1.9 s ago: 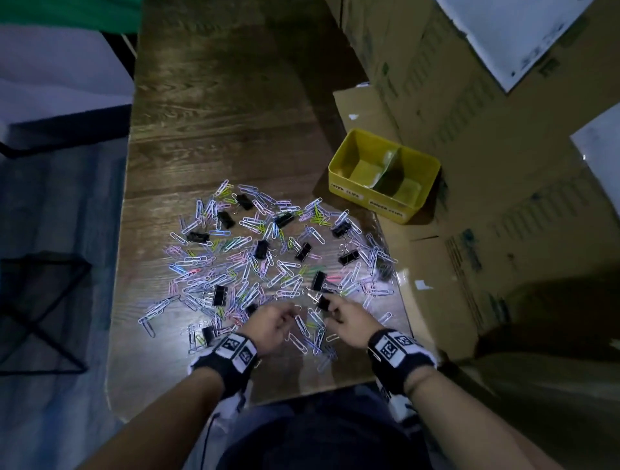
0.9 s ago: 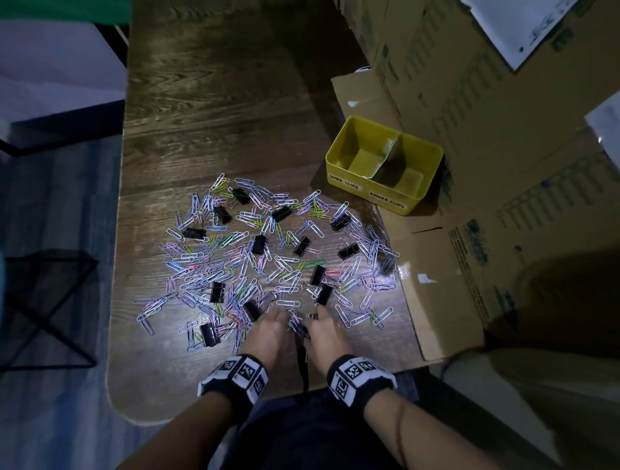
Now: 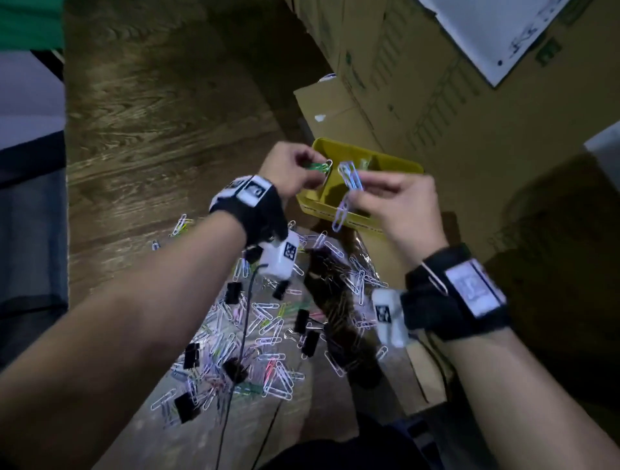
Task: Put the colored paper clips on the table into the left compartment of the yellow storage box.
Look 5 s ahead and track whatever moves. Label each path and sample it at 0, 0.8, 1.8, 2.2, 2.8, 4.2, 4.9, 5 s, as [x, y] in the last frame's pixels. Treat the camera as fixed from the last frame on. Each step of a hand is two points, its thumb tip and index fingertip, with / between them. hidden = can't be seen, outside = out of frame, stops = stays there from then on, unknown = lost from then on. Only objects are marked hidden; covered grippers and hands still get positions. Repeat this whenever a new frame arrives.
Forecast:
small bunch of green and white paper clips: [321, 168] [338, 199] [338, 199] [338, 199] hidden hidden hidden hidden
bunch of white paper clips: hidden hidden [350, 294] [352, 290] [368, 169] hidden hidden hidden
left hand: [324, 180]/[325, 168] [322, 299]/[337, 281] [333, 290]/[334, 284] [329, 292]/[328, 286] [324, 174]/[326, 166] [306, 258]/[320, 235] [330, 315]/[339, 280] [327, 311]/[338, 285]
right hand: [348, 195]/[351, 171] [349, 231]/[339, 220] [365, 299]/[359, 296] [354, 296]/[353, 287] [371, 186]/[375, 175] [343, 360]/[352, 365] [348, 321]/[351, 293] [350, 313]/[350, 294]

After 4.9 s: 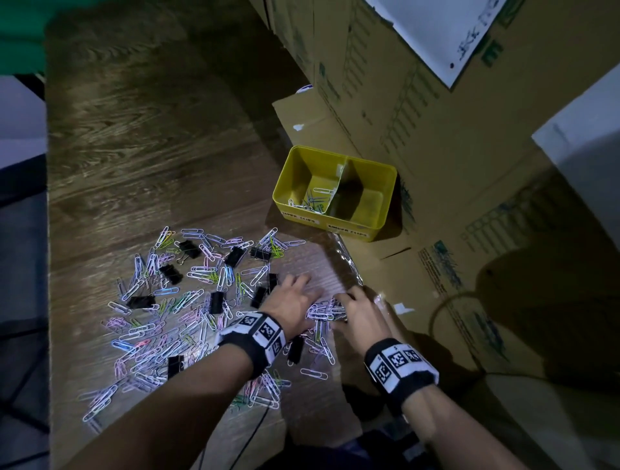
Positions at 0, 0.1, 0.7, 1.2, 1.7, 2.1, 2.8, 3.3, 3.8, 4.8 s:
bunch of pink and white paper clips: [320, 311] [319, 308] [299, 287] [284, 230] hidden hidden hidden hidden hidden hidden
small bunch of pale paper clips: hidden hidden [334, 299] [346, 263] [328, 171] hidden hidden hidden hidden hidden
black binder clip: [285, 328] [285, 328] [285, 328] [285, 328] [285, 328] [285, 328] [291, 346] hidden hidden hidden
left hand: [314, 320]/[322, 284] [311, 316]/[322, 290] [296, 291]/[297, 282] [285, 222]/[290, 212] [308, 193]/[310, 182] [274, 282]/[280, 273] [295, 360]/[301, 333] [277, 353]/[272, 343] [312, 321]/[311, 277] [287, 305]/[287, 305]
right hand: [332, 325]/[335, 297] [334, 316]/[334, 297] [347, 305]/[339, 302] [346, 277]/[347, 262] [327, 174]/[326, 165] [305, 188]/[303, 177] [298, 388]/[296, 384] [325, 303]/[320, 296] [315, 336]/[334, 281] [318, 316]/[319, 302]

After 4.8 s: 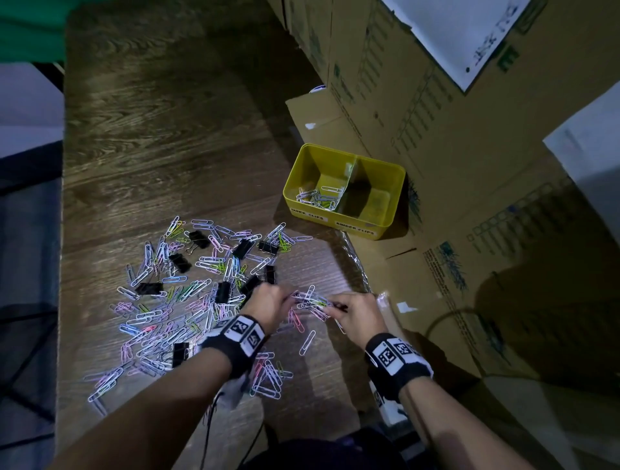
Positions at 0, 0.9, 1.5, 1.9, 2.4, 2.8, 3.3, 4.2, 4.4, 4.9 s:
bunch of white, green and blue paper clips: [318, 304] [346, 193] [315, 188] hidden hidden hidden hidden hidden hidden hidden
bunch of yellow-green and pink paper clips: hidden hidden hidden hidden hidden hidden [299, 306] [287, 250] [295, 179] hidden
small bunch of white and pink paper clips: hidden hidden hidden hidden hidden hidden [314, 308] [329, 277] [331, 252] [322, 161]
left hand: [292, 298]/[292, 298] [330, 194]/[327, 190] [279, 259]/[272, 241] [267, 281]/[274, 271] [241, 278]/[242, 272] [306, 299]/[317, 270] [290, 304]/[302, 291] [281, 246]/[287, 242] [286, 179]/[293, 174] [286, 188]/[297, 178]
right hand: [323, 310]/[324, 297] [343, 201]/[352, 183] [310, 191]/[313, 176] [286, 243]/[262, 229] [302, 304]/[291, 276] [299, 338]/[321, 283] [321, 312]/[318, 296] [324, 289]/[324, 300] [325, 260]/[323, 270] [317, 166]/[319, 170]

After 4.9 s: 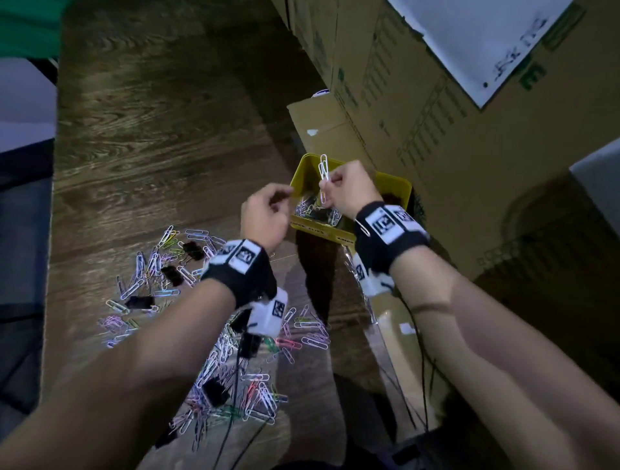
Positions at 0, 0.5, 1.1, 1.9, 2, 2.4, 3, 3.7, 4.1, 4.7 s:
bunch of pink and green paper clips: hidden hidden hidden [289, 341] [286, 335] [267, 261] hidden hidden hidden hidden
small bunch of white and blue paper clips: hidden hidden hidden [309, 348] [310, 342] [319, 283] [333, 176] hidden hidden hidden
black binder clip: [240, 337] [240, 337] [240, 337] [240, 337] [240, 337] [240, 337] [240, 337] [240, 337] [236, 321] [245, 314]
left hand: [285, 203]/[296, 191] [294, 326]/[310, 303] [289, 357]/[300, 336] [290, 342]/[291, 339] [285, 338]/[288, 334] [267, 266]/[274, 260] [316, 195]/[319, 188] [252, 371]/[242, 374] [243, 354]/[241, 367] [264, 400]/[257, 400]
right hand: [318, 180]/[321, 184] [304, 225]/[297, 215] [311, 353]/[304, 340] [306, 340]/[306, 338] [305, 338]/[309, 329] [317, 278]/[319, 269] [331, 172]/[329, 170] [272, 298]/[274, 287] [255, 430]/[257, 417] [274, 419]/[290, 335]

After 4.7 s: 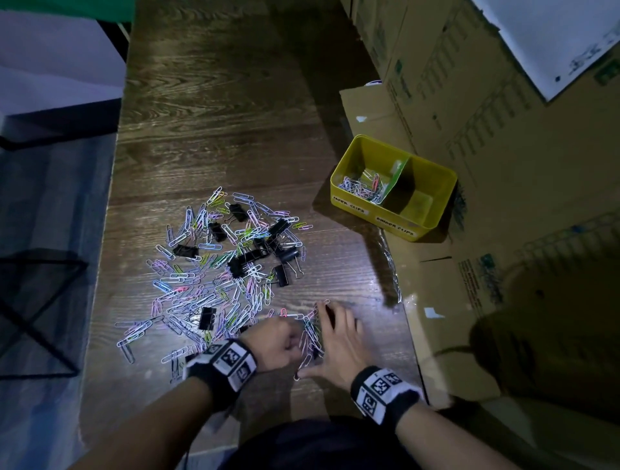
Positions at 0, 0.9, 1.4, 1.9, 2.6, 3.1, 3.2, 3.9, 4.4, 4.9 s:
bunch of pink, white and green paper clips: hidden [303, 332] [298, 316] [322, 207] hidden hidden hidden hidden hidden hidden
bunch of white and lilac paper clips: [311, 336] [312, 333] [327, 313] [372, 248] [362, 167] hidden hidden hidden hidden hidden
left hand: [293, 351]/[287, 350] [294, 334]/[313, 313] [296, 330]/[299, 320] [328, 211]/[330, 198] [340, 206]/[360, 196] [253, 260]/[263, 261] [234, 290]/[241, 287] [193, 359]/[202, 323] [179, 312]/[183, 289] [207, 354]/[199, 335]
right hand: [298, 371]/[320, 300] [326, 337]/[318, 327] [318, 323]/[326, 325] [356, 258]/[362, 260] [360, 176]/[363, 171] [343, 201]/[347, 199] [340, 207]/[338, 207] [229, 342]/[219, 316] [258, 304]/[259, 290] [253, 352]/[281, 324]

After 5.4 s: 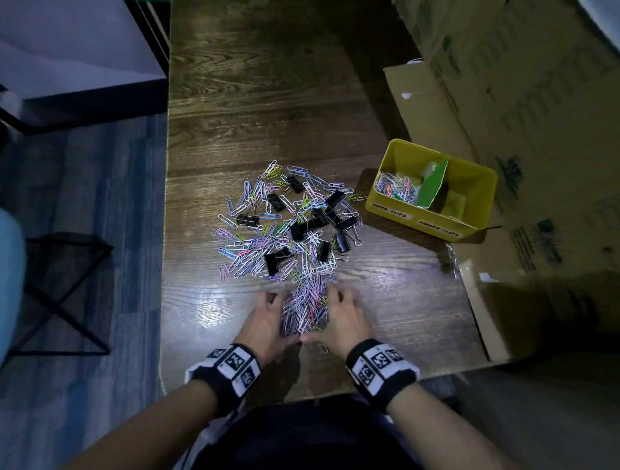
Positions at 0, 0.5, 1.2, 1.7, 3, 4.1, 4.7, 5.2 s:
large tangle of colored paper clips: [305, 308] [310, 303] [317, 277] [430, 164] hidden hidden hidden hidden
tangle of pastel paper clips: hidden hidden hidden hidden [314, 305] [314, 276] [402, 175] [430, 155]
left hand: [302, 338]/[290, 290] [296, 312]/[297, 298] [277, 292]/[284, 282] [416, 154]/[422, 142] [301, 328]/[303, 303] [287, 293]/[282, 283] [384, 165]/[384, 150] [402, 180]/[411, 180]
right hand: [303, 337]/[331, 283] [325, 311]/[321, 292] [352, 265]/[357, 248] [440, 175]/[454, 152] [321, 325]/[324, 288] [338, 279]/[337, 270] [422, 209]/[423, 194] [438, 154]/[440, 145]

